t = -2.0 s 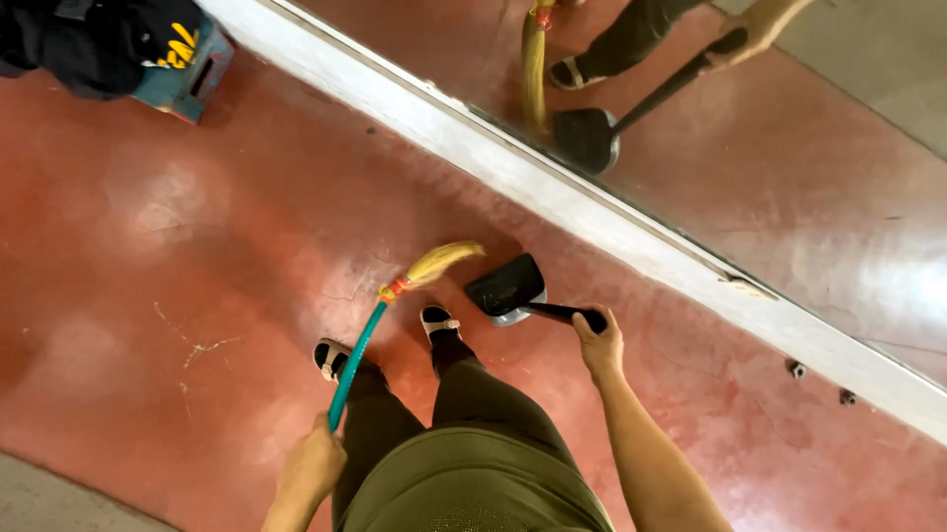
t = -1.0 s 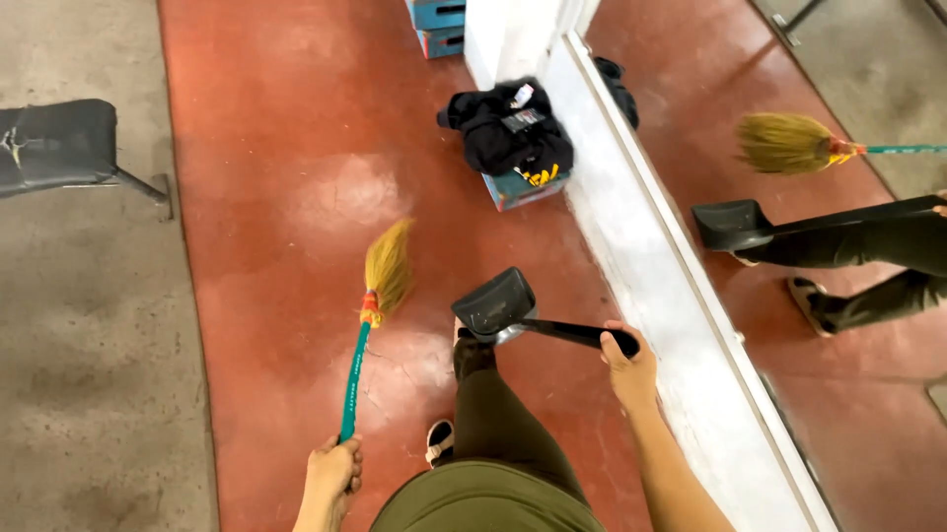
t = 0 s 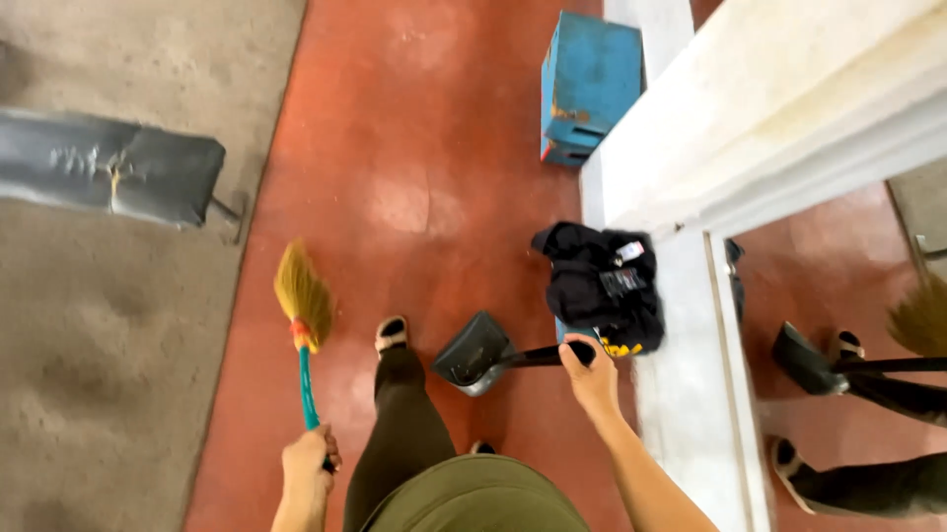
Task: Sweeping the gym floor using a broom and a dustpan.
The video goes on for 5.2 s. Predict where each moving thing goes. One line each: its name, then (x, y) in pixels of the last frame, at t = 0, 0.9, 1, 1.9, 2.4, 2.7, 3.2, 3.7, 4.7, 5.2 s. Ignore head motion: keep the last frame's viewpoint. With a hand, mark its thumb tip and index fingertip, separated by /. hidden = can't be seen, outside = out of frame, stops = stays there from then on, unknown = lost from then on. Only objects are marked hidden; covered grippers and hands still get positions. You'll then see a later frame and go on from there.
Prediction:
straw broom with teal handle: (303, 344) (337, 45) (335, 13) outside outside outside outside outside outside outside
black long-handled dustpan: (500, 359) (439, 34) outside outside outside outside outside outside outside outside
left hand: (321, 427)/(325, 432) (319, 100)/(332, 110) (322, 70)/(334, 75) outside outside outside outside outside outside unknown
right hand: (564, 349)/(565, 344) (529, 14)/(533, 20) outside outside outside outside outside outside outside outside

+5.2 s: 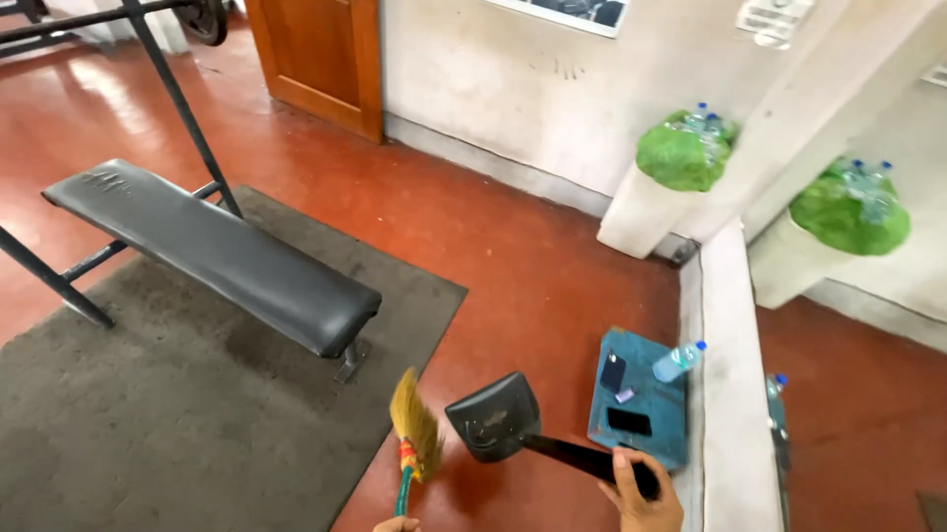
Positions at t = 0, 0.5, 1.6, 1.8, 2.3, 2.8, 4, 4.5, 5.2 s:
straw broom with teal handle: (372, 464) (422, 333) (382, 147) (366, 140) (334, 99) (325, 79) (243, 40) (199, 37) outside
black long-handled dustpan: (522, 437) (501, 302) (444, 107) (426, 94) (383, 70) (371, 48) outside outside outside
right hand: (620, 460)/(623, 464) (581, 303)/(585, 303) (476, 102)/(478, 101) (461, 85)/(463, 86) (419, 59)/(422, 61) (396, 33)/(398, 36) outside outside outside

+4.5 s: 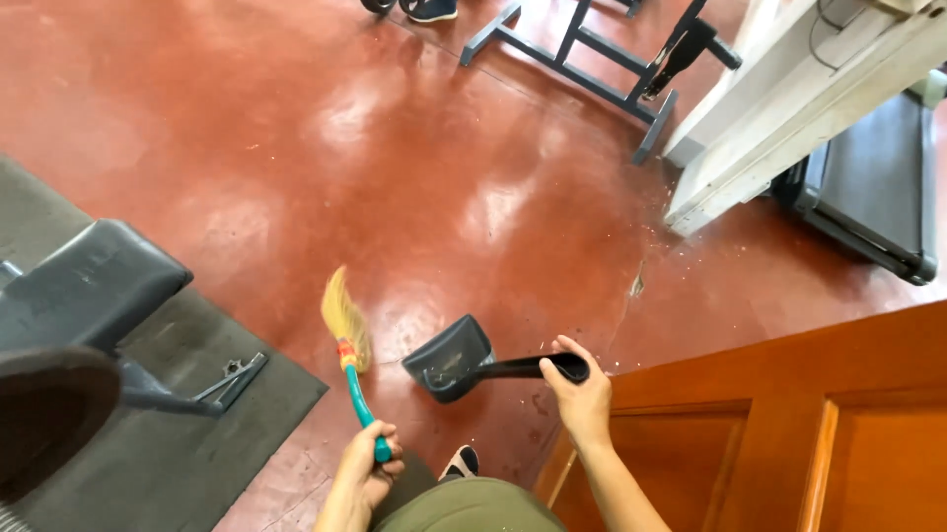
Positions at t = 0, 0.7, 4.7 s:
straw broom with teal handle: (349, 362) (537, 211) outside
black long-handled dustpan: (476, 368) (610, 270) outside
left hand: (386, 429)/(386, 430) (503, 263)/(501, 266) outside
right hand: (547, 366)/(560, 342) (654, 304)/(664, 306) outside

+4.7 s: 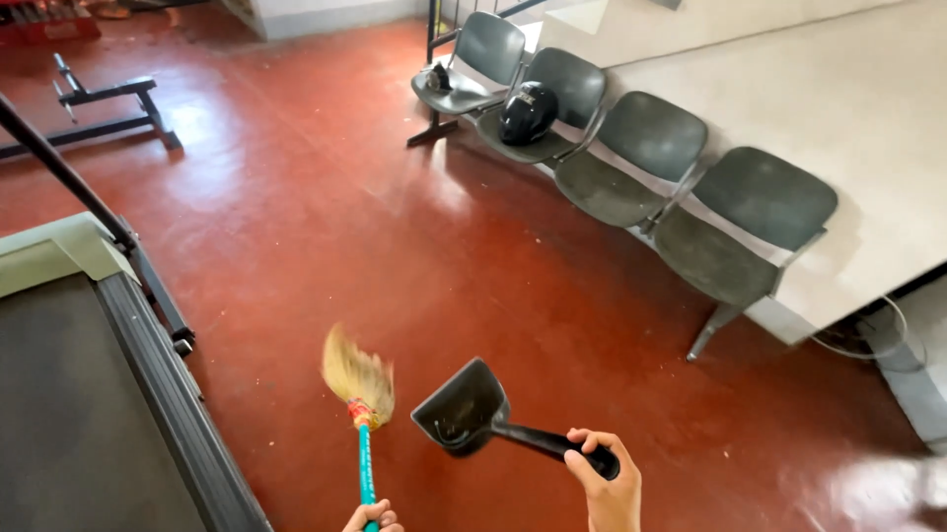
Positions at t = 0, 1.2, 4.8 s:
straw broom with teal handle: (363, 418) (342, 173) (123, 6)
black long-handled dustpan: (493, 424) (337, 106) outside
left hand: (380, 502)/(380, 501) (370, 184)/(373, 189) (146, 27)/(149, 29)
right hand: (572, 459)/(587, 458) (443, 162)/(447, 156) outside

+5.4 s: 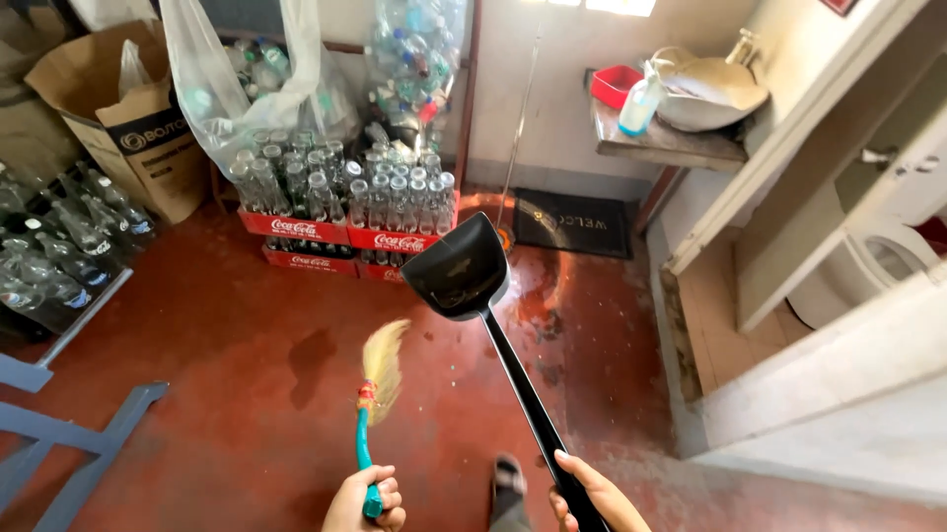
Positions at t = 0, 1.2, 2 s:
straw broom with teal handle: (365, 402) (310, 102) (303, 154)
black long-handled dustpan: (484, 312) (403, 53) (384, 53)
left hand: (388, 469)/(378, 478) (369, 206)/(366, 208) (367, 245)/(362, 251)
right hand: (565, 454)/(543, 465) (453, 141)/(456, 150) (450, 134)/(457, 123)

